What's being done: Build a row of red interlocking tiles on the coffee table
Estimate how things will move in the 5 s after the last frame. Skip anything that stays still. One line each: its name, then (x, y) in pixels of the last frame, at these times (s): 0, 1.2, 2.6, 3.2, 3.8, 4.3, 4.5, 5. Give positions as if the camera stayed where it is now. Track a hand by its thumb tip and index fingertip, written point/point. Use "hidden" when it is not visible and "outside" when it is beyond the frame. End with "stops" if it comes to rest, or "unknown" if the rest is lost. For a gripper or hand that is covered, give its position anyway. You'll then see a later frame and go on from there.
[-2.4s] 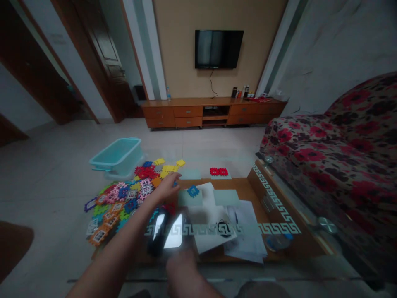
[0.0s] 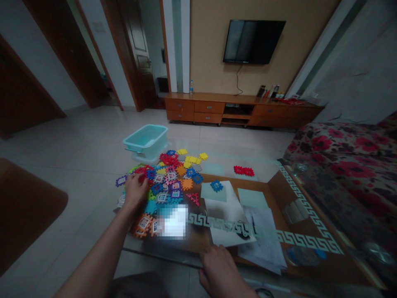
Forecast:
red interlocking tile: (141, 178) (202, 224) (200, 231) (218, 210) (221, 213) (219, 209) (220, 208) (214, 212)
red interlocking tile: hidden (124, 198) (139, 185) (199, 205) (205, 209) (204, 207) (205, 206) (211, 216)
left hand: (147, 178)/(145, 175) (202, 227)/(205, 218) (146, 185)/(143, 184) (194, 196)/(196, 200) (202, 207)/(200, 205) (203, 207)/(201, 199) (203, 208)/(201, 197) (208, 220)/(206, 206)
right hand: (206, 271)/(201, 264) (204, 231)/(204, 226) (205, 227)/(205, 232) (221, 214)/(220, 213) (226, 209)/(222, 208) (224, 213)/(222, 210) (223, 214)/(222, 211) (219, 216)/(218, 209)

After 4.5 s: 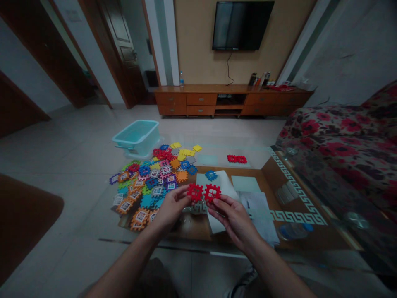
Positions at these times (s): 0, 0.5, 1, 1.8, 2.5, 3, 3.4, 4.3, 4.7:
red interlocking tile: (212, 195) (207, 199) (205, 206) (204, 209) (205, 209) (202, 206) (196, 208) (197, 209) (198, 206)
red interlocking tile: (195, 193) (200, 200) (201, 207) (201, 210) (201, 210) (199, 205) hidden hidden hidden
left hand: (196, 196)/(195, 186) (201, 206)/(199, 194) (205, 222)/(205, 195) (206, 227)/(205, 200) (207, 228)/(206, 201) (202, 221)/(200, 197) (186, 215)/(199, 196) (186, 208)/(199, 203) (190, 203)/(199, 200)
right hand: (215, 199)/(214, 197) (211, 201)/(211, 196) (209, 205)/(209, 200) (208, 206)/(211, 200) (207, 206)/(212, 201) (210, 202)/(211, 199) (209, 210)/(207, 208) (208, 212)/(207, 213) (209, 209)/(208, 211)

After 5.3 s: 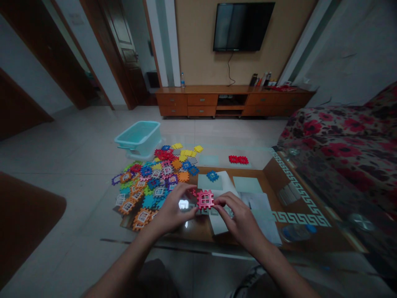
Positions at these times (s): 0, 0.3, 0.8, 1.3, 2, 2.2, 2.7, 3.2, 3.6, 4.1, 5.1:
red interlocking tile: (205, 199) (204, 202) (203, 202) (204, 202) (202, 204) (202, 207) (205, 210) stops
left hand: (196, 208)/(198, 189) (196, 210)/(200, 198) (196, 209)/(199, 195) (196, 210)/(199, 195) (195, 211)/(199, 198) (195, 213)/(199, 202) (195, 216)/(200, 206) stops
right hand: (217, 207)/(214, 206) (217, 208)/(213, 208) (217, 209)/(213, 208) (217, 209)/(213, 208) (215, 211)/(212, 209) (215, 214)/(212, 207) (216, 218)/(211, 206) stops

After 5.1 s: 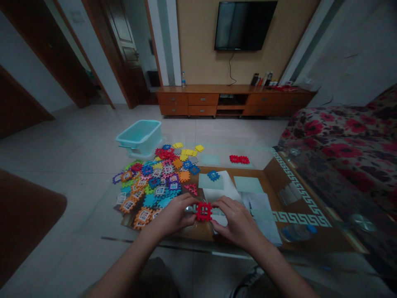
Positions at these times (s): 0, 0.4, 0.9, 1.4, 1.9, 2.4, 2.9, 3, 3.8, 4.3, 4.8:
red interlocking tile: (204, 212) (206, 210) (219, 202) (236, 183) (232, 183) stops
left hand: (196, 216)/(201, 207) (197, 215)/(203, 206) (209, 207)/(214, 197) (225, 173)/(227, 161) (230, 165)/(229, 152) (231, 164)/(232, 155) (231, 164)/(232, 155) (231, 163)/(232, 155) (231, 164)/(231, 156) (231, 164)/(231, 156) (230, 162)/(228, 152)
right hand: (216, 219)/(211, 207) (217, 219)/(212, 208) (231, 210)/(227, 199) (247, 192)/(245, 184) (244, 192)/(241, 183) stops

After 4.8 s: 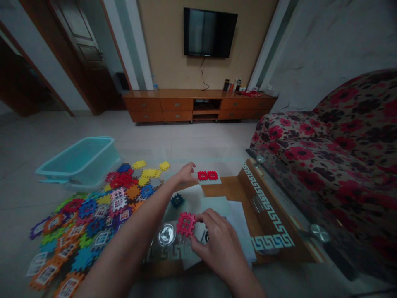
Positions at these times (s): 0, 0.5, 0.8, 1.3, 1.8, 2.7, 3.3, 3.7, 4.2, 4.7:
red interlocking tile: (186, 224) (193, 220) (185, 229) (183, 227) (182, 228) (182, 226) (182, 229) (182, 228) (185, 195) (190, 179)
left hand: (197, 181)/(196, 169) (183, 229)/(191, 210) (173, 244)/(180, 224) (177, 239)/(185, 223) (174, 239)/(182, 221) (173, 238)/(181, 222) (173, 240)/(182, 226) (172, 239)/(181, 225) (179, 202)/(182, 194) (190, 185)/(186, 182)
right hand: (198, 235)/(196, 225) (203, 232)/(201, 220) (197, 239)/(193, 226) (194, 238)/(188, 224) (193, 238)/(188, 224) (193, 237)/(188, 222) (193, 239)/(187, 225) (192, 239)/(188, 226) (197, 237)/(197, 230) (200, 237)/(200, 235)

